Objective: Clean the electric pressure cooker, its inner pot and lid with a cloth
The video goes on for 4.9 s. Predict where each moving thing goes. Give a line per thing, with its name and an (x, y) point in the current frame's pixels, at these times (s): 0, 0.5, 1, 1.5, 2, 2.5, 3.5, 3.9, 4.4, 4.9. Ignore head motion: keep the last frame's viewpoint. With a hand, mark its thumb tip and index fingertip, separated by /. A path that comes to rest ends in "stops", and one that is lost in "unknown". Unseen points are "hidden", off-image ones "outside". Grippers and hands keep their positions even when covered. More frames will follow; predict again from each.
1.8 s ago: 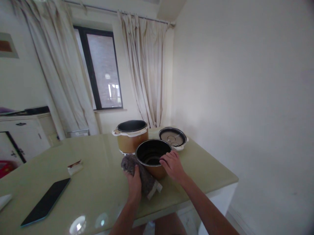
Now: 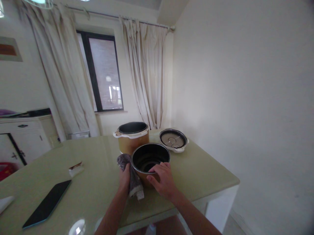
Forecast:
gray cloth: (132, 175) (138, 159) (144, 168) (142, 165) (145, 164) (144, 164) (144, 163) (146, 166) stops
left hand: (128, 162)/(129, 163) (142, 158)/(140, 152) (150, 156)/(144, 163) (143, 155)/(140, 164) (147, 157)/(142, 166) (143, 157)/(139, 166) (143, 155)/(141, 164) (146, 158)/(142, 166) (145, 161)/(143, 167) (146, 162)/(143, 167)
right hand: (147, 178)/(148, 175) (145, 179)/(148, 176) (146, 184)/(147, 176) (155, 159)/(157, 167) (162, 158)/(164, 169) (160, 160)/(162, 170) (158, 159)/(160, 169) (157, 163)/(159, 172) stops

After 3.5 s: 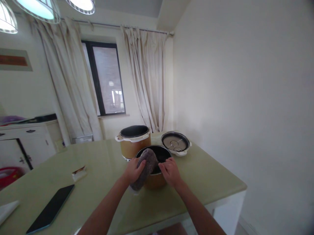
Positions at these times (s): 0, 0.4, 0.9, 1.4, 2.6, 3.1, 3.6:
gray cloth: (146, 167) (148, 170) (148, 170) (149, 170) (144, 164) (137, 168) (132, 181)
inner pot with black interior: (155, 167) (155, 167) (155, 167) (153, 166) (161, 171) (159, 173) (157, 176)
left hand: (145, 159)/(143, 168) (147, 162)/(144, 170) (147, 165)/(145, 170) (148, 166)/(145, 171) (141, 151)/(142, 156) (137, 161)/(141, 163) (132, 177)/(139, 184)
right hand: (160, 162)/(162, 173) (159, 166)/(161, 176) (158, 168)/(161, 177) (157, 167)/(159, 176) (168, 165)/(176, 175) (173, 166)/(179, 176) (173, 169)/(177, 179)

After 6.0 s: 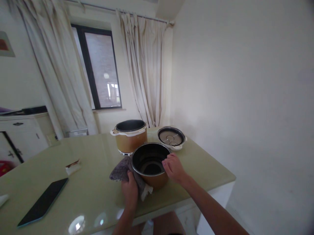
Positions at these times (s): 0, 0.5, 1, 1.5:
gray cloth: (129, 174) (125, 178) (125, 175) (138, 174)
inner pot with black interior: (151, 165) (153, 165) (154, 159) (156, 160)
left hand: (129, 171)/(133, 171) (133, 176)/(139, 180) (138, 174)/(141, 173) (137, 169)/(142, 176)
right hand: (162, 161)/(166, 170) (142, 175)/(148, 179) (126, 166)/(135, 159) (144, 162)/(154, 167)

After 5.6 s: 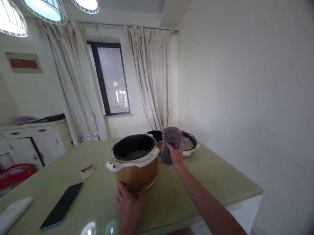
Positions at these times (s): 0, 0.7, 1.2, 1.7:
gray cloth: (171, 142) (136, 152) (150, 150) hidden
left hand: (141, 185)/(119, 180) (116, 148)/(119, 144) (113, 160)/(116, 153) (121, 171)/(119, 162)
right hand: (168, 142)/(174, 134) (132, 162)/(136, 146) (145, 153)/(144, 142) unknown

